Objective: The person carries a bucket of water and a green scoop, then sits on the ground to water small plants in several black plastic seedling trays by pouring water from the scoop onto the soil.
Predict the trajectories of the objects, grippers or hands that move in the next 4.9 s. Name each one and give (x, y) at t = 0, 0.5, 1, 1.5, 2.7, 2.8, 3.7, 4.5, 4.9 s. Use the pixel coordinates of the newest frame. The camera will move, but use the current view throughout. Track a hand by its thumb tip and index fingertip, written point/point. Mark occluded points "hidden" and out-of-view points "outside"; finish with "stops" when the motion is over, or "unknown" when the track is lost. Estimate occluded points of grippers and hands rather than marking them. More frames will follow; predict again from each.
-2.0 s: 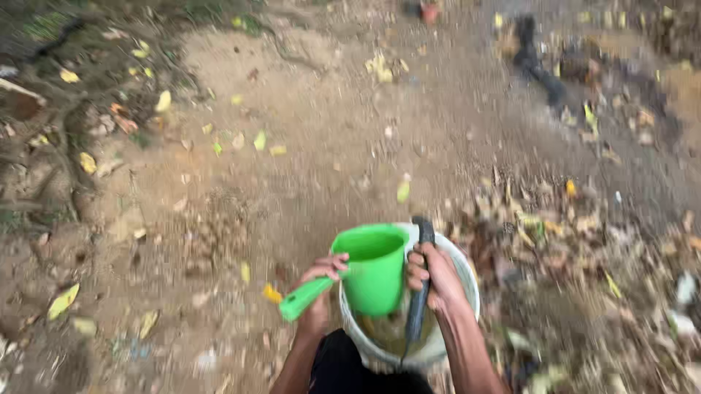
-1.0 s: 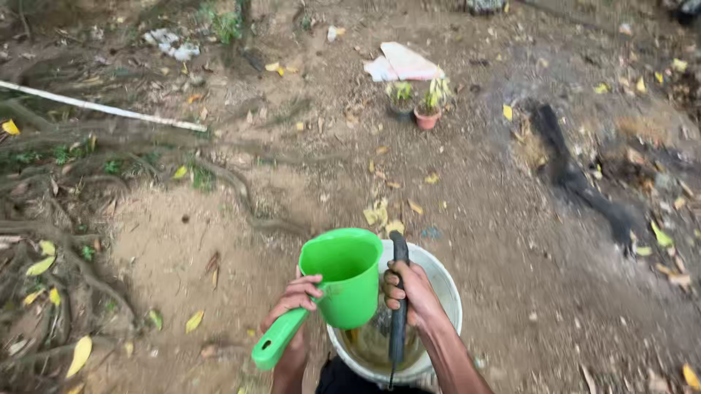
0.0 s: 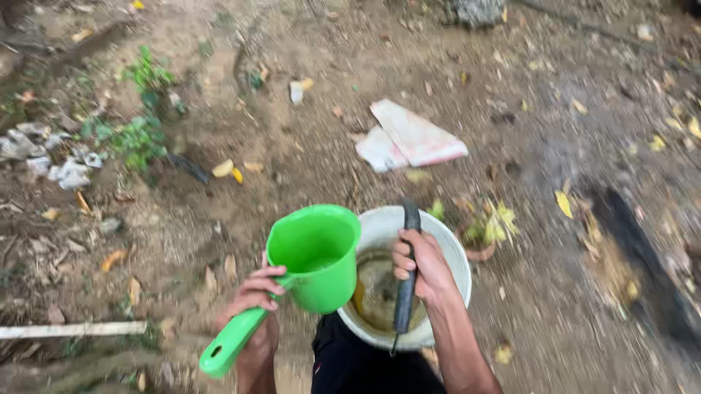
green plastic scoop: (310, 260) outside outside outside outside outside outside outside outside
white plastic bucket: (401, 278) (306, 45) outside outside outside outside outside outside outside
left hand: (272, 305)/(275, 304) (204, 2)/(211, 8) outside outside outside outside outside outside outside
right hand: (405, 236)/(409, 244) (316, 17)/(317, 21) outside outside outside outside outside outside outside

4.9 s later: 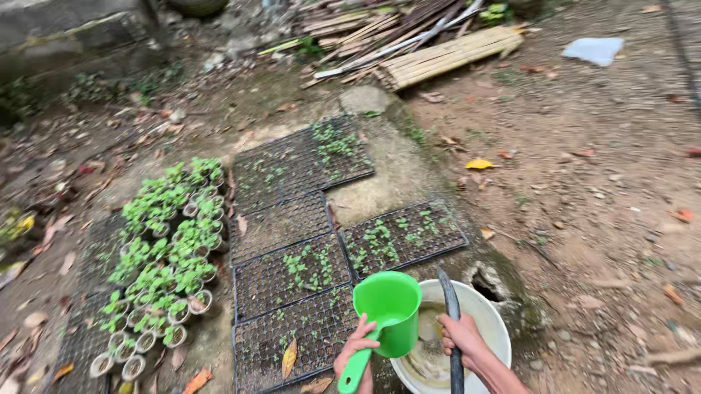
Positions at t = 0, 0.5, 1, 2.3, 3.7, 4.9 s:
green plastic scoop: (386, 314) (386, 288) (424, 289) (441, 309) (434, 291) outside
white plastic bucket: (449, 339) (441, 299) (449, 314) (431, 310) stops
left hand: (370, 347)/(375, 345) (398, 313)/(397, 304) (430, 317)/(434, 307) (419, 341)/(419, 334) outside outside
right hand: (441, 319)/(448, 325) (426, 294)/(433, 298) (471, 273)/(479, 275) (444, 333)/(443, 334) (435, 305)/(437, 311) outside

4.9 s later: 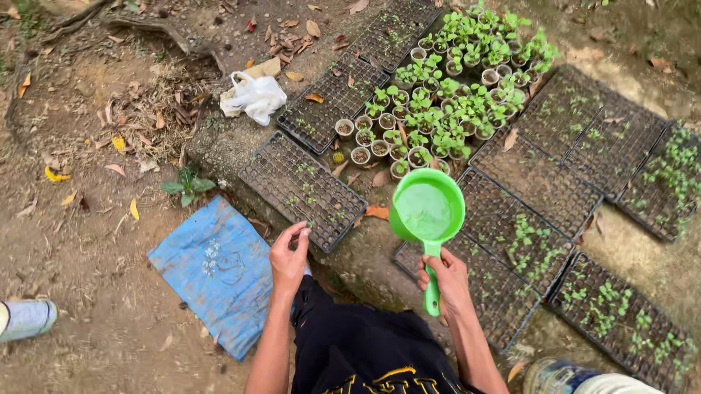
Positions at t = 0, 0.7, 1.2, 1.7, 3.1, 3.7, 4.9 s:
green plastic scoop: (427, 213) (291, 86) (266, 48) (280, 64) (222, 42) (237, 64) (301, 114)
left hand: (305, 232)/(304, 223) (286, 124)/(288, 116) (275, 96)/(276, 88) (295, 96)/(303, 91) (260, 93)/(261, 84) (250, 89)/(260, 89) (321, 159)/(326, 144)
right hand: (426, 259)/(423, 258) (296, 127)/(301, 129) (276, 90)/(282, 92) (288, 105)/(297, 108) (235, 84)/(245, 86) (250, 102)/(260, 102) (308, 153)/(318, 155)

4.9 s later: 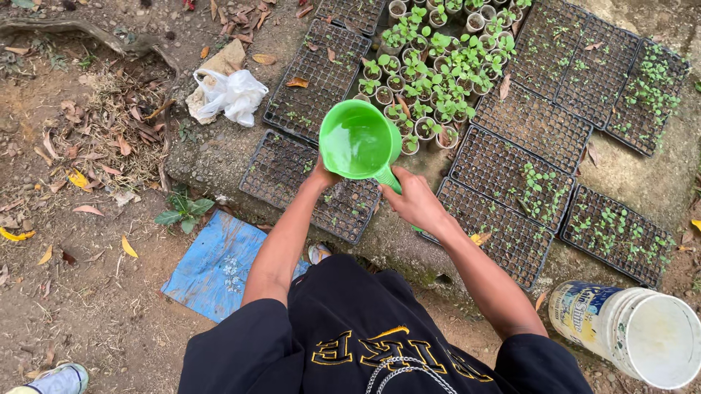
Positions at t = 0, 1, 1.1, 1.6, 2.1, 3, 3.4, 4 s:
green plastic scoop: (360, 143) (253, 101) (259, 103) (345, 129) (420, 148) (430, 151) (414, 164) (393, 187)
left hand: (351, 164)/(352, 147) (251, 136)/(247, 124) (259, 141)/(256, 128) (329, 160)/(326, 140) (383, 168)/(383, 152) (381, 164)/(375, 148) (374, 181)/(375, 165) (375, 199)/(379, 181)
right hand: (381, 187)/(388, 185) (284, 143)/(292, 138) (291, 145)/(298, 141) (371, 170)/(378, 162) (443, 190)/(450, 181) (455, 189)/(458, 186) (440, 202)/(445, 198) (410, 230)/(416, 218)

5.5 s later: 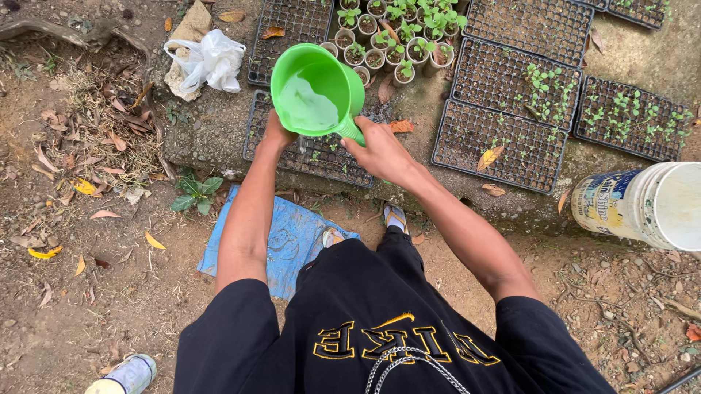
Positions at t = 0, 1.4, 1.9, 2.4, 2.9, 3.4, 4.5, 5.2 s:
green plastic scoop: (318, 94) (370, 92) (256, 45) (218, 13) outside (211, 49) (481, 145) (611, 176)
left hand: (304, 118)/(303, 105) (359, 114)/(362, 98) (270, 82)/(269, 69) (241, 62)/(240, 48) (240, 44)/(242, 34) (238, 95)/(239, 72) (416, 134)/(414, 126) (534, 152)/(533, 145)
right hand: (343, 140)/(352, 133) (388, 141)/(399, 136) (278, 101)/(290, 93) (237, 67)/(252, 61) (233, 50)/(249, 48) (231, 96)/(244, 94) (471, 187)/(466, 184) (587, 211)/(581, 206)

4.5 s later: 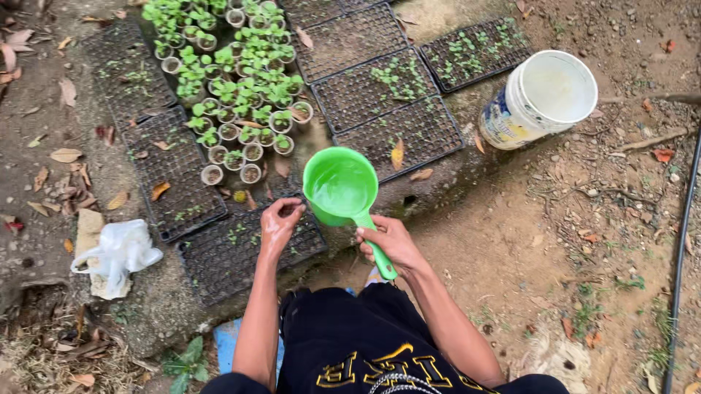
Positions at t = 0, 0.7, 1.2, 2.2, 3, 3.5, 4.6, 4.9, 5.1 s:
green plastic scoop: (342, 193) (461, 134) outside outside outside outside outside outside outside
left hand: (302, 206)/(298, 201) (402, 150)/(398, 145) (289, 59)/(287, 54) (119, 15)/(96, 1) (117, 38)/(102, 38) (79, 51)/(84, 56) (153, 17)/(143, 19) outside outside
right hand: (359, 230)/(355, 229) (466, 172)/(460, 170) (337, 20)/(334, 23) outside outside outside outside outside outside

